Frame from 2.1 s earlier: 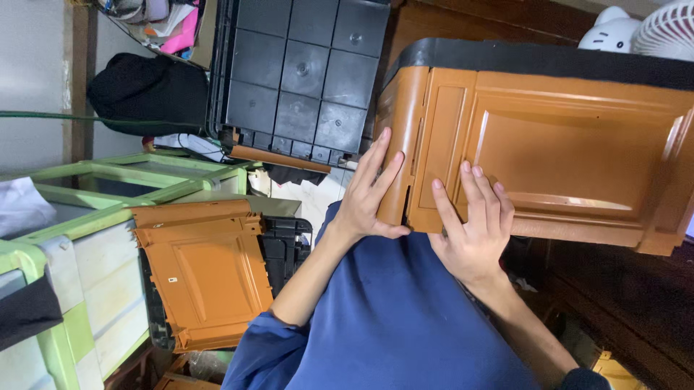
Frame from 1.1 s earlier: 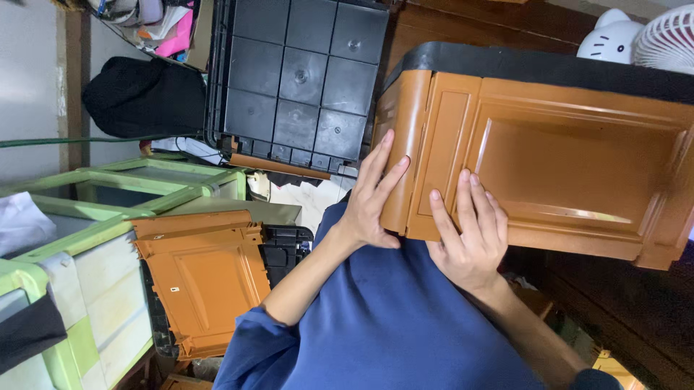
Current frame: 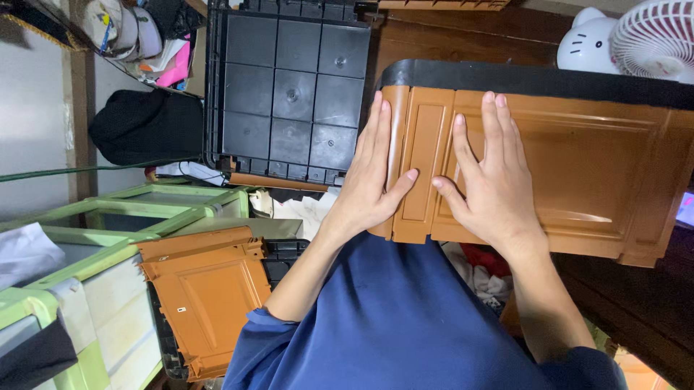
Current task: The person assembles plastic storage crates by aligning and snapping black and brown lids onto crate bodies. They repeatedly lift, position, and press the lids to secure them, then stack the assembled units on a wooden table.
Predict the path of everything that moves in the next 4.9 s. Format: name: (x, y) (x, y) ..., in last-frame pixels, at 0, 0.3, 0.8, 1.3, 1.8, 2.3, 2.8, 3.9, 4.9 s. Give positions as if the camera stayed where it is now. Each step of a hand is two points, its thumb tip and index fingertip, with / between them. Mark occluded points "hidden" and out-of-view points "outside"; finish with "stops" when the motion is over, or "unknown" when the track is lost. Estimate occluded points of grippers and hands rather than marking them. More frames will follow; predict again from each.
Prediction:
brown plastic crate with black base: (534, 160) (538, 163) (542, 166) (542, 170) (535, 172) (531, 183) (544, 172) (530, 168) (516, 158)
left hand: (414, 172)/(383, 101) (412, 169)/(383, 98) (413, 162)/(383, 99) (415, 149)/(368, 102) (411, 148)/(374, 104) (425, 164)/(388, 115) (422, 217)/(418, 202) (387, 228)/(380, 173) (377, 209)/(372, 167)
right hand: (434, 180)/(457, 117) (435, 178)/(458, 118) (432, 176)/(459, 115) (624, 171)/outside (605, 185)/(692, 169) (619, 194)/(684, 161) (485, 108)/(495, 40) (445, 90)/(436, 51) (415, 109)/(395, 83)

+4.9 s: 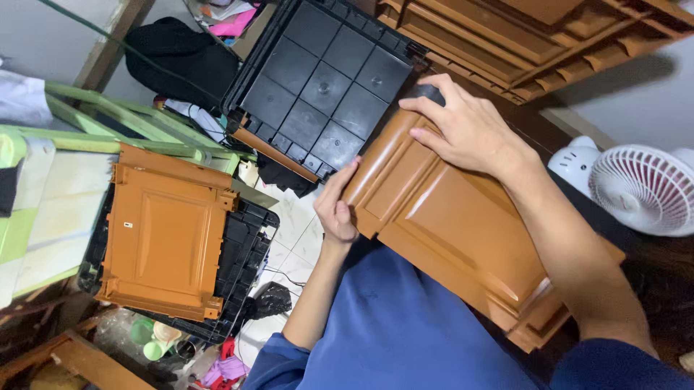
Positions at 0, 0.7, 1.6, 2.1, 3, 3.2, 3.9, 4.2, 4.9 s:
brown plastic crate with black base: (473, 211) (478, 215) (482, 217) (502, 222) (496, 232) (493, 227) (535, 262) (526, 252) (514, 243)
left hand: (343, 201)/(355, 167) (346, 198)/(359, 172) (395, 184)/(378, 152) (393, 207)/(379, 156) (362, 208)/(359, 184) (356, 199)/(351, 184) (369, 219)/(371, 194) (405, 225)/(413, 201) (459, 279)/(492, 261)
right hand: (412, 134)/(406, 106) (399, 124)/(392, 114) (421, 158)/(403, 128) (444, 141)/(461, 96) (444, 286)/(448, 239) (459, 288)/(456, 249) (565, 362)/(562, 339) (573, 376)/(590, 365) (518, 325)/(518, 321)

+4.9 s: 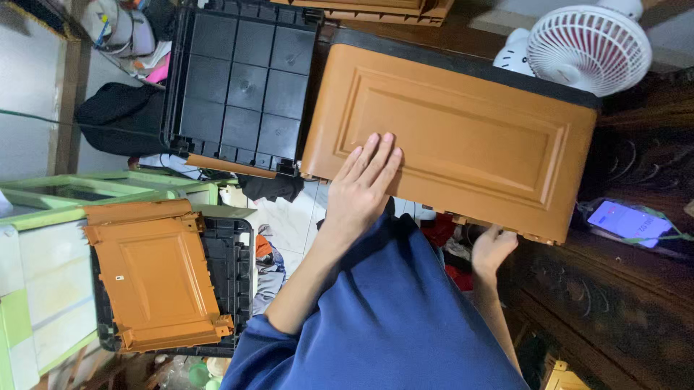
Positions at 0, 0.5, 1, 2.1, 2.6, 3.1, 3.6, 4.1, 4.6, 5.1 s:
brown plastic crate with black base: (447, 135) (440, 165) (400, 143) (413, 149) (420, 156) (413, 137) (432, 129) (473, 193) (478, 152) (488, 134)
left hand: (383, 180)/(399, 147) (299, 143)/(303, 120) (295, 132)/(302, 103) (317, 121)/(322, 79) (319, 132)/(323, 88) (304, 129)/(302, 83) (341, 143)/(325, 120) (411, 181)/(382, 181) (421, 105)/(396, 111) (430, 90)/(405, 92)
right hand: (500, 219)/(501, 216) (468, 218)/(475, 209) (301, 194)/(311, 180) (324, 201)/(331, 187) (320, 206)/(325, 198) (331, 206)/(333, 200) (427, 213)/(426, 207) (589, 170)/(577, 153) (600, 99)/(584, 81) (597, 93)/(580, 94)

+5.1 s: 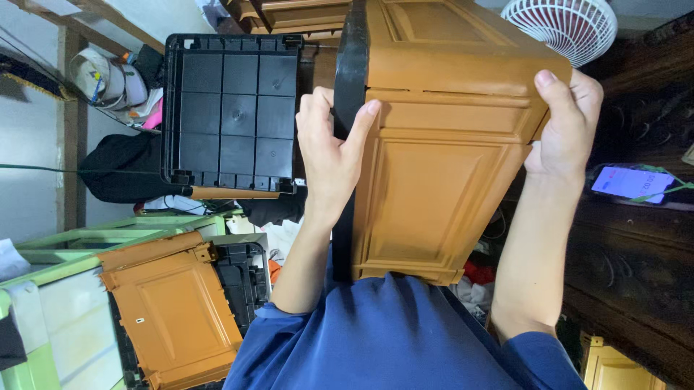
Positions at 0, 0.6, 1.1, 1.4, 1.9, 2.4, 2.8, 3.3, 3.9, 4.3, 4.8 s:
brown plastic crate with black base: (445, 135) (441, 138) (451, 138) (451, 137) (445, 138) (418, 158) (390, 159) (396, 140) (400, 166) (393, 159) (363, 135)
left hand: (374, 104)/(352, 110) (374, 103)/(352, 111) (387, 102)/(366, 106) (397, 110)/(363, 108) (387, 104)/(355, 96) (341, 120)/(314, 116) (308, 174)/(300, 173) (304, 217)/(303, 208) (313, 231)/(302, 221) (319, 239)/(296, 216) (267, 201)/(269, 191)
right hand: (544, 75)/(529, 79) (565, 72)/(549, 85) (565, 79)/(554, 99) (575, 89)/(563, 68) (546, 143)/(540, 113) (458, 225)/(456, 217) (423, 242)/(425, 241) (395, 241)/(395, 233) (431, 228)/(434, 200) (430, 220)/(423, 204) (407, 230)/(403, 227)

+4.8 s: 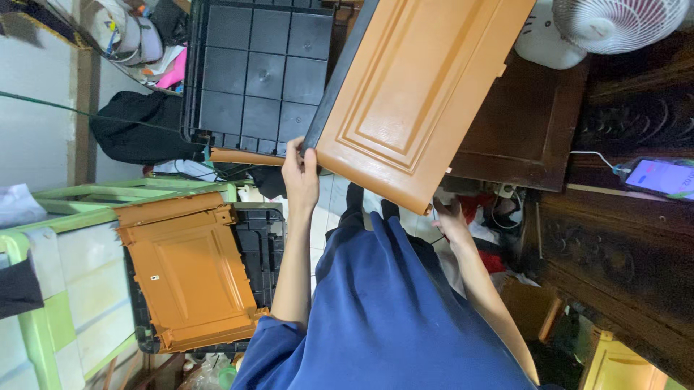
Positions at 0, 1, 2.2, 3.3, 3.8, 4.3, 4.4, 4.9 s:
brown plastic crate with black base: (414, 89) (411, 105) (472, 139) (448, 115) (452, 108) (452, 108) (452, 108) (435, 105)
left hand: (311, 150)/(312, 142) (329, 137)/(324, 135) (368, 197)/(377, 193) (397, 190)/(386, 186) (338, 210)/(344, 215) (289, 158)/(296, 158) (286, 146)/(295, 148) (260, 143)/(270, 143)
right hand: (440, 197)/(434, 195) (487, 191)/(492, 186) (555, 203)/(569, 183) (547, 175)/(573, 150) (491, 159)/(488, 163) (341, 125)/(346, 116) (326, 123)/(333, 100) (329, 121)/(339, 84)

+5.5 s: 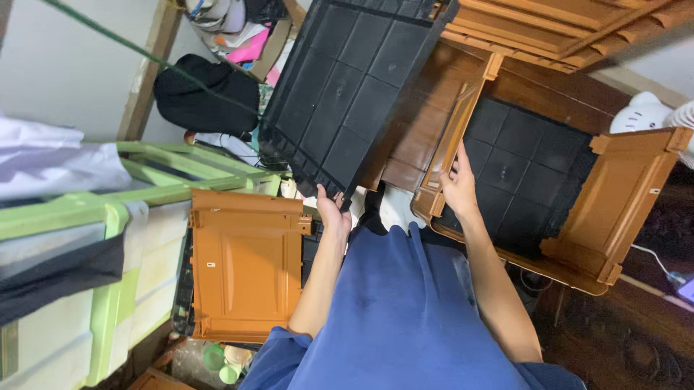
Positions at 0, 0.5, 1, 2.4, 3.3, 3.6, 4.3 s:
black plastic lid with grid ribs: (349, 92) (385, 103) (481, 153) (537, 165) (541, 163) (545, 164) (544, 168)
left hand: (318, 185)/(333, 179) (316, 208)/(329, 204) (374, 213)/(381, 205) (434, 184)/(428, 163) (440, 176)/(431, 163) (437, 184)/(429, 180) (427, 212)/(416, 199)
right hand: (440, 171)/(459, 136) (483, 146)/(470, 129) (639, 248)/(616, 230) (659, 255)/(637, 263) (661, 254)/(642, 267) (667, 255)/(654, 260) (646, 263)/(647, 254)

